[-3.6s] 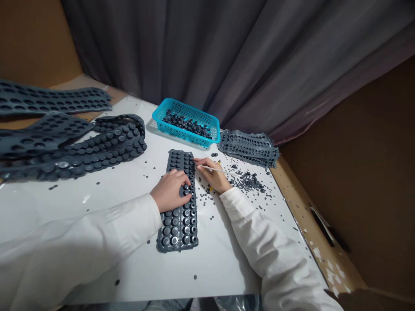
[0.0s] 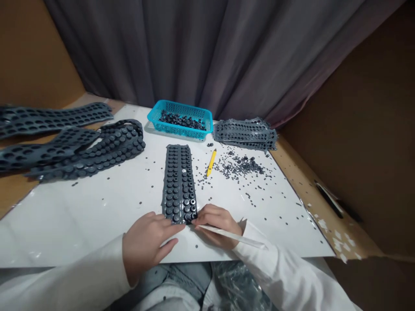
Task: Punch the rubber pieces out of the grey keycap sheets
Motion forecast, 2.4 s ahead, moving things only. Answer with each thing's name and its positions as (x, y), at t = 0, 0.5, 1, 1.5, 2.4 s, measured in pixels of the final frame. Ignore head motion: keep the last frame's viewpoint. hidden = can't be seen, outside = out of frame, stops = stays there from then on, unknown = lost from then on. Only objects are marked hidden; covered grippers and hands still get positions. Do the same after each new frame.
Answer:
thin white stick tool: (228, 235) (225, 265) (224, 265) (228, 232) (232, 238)

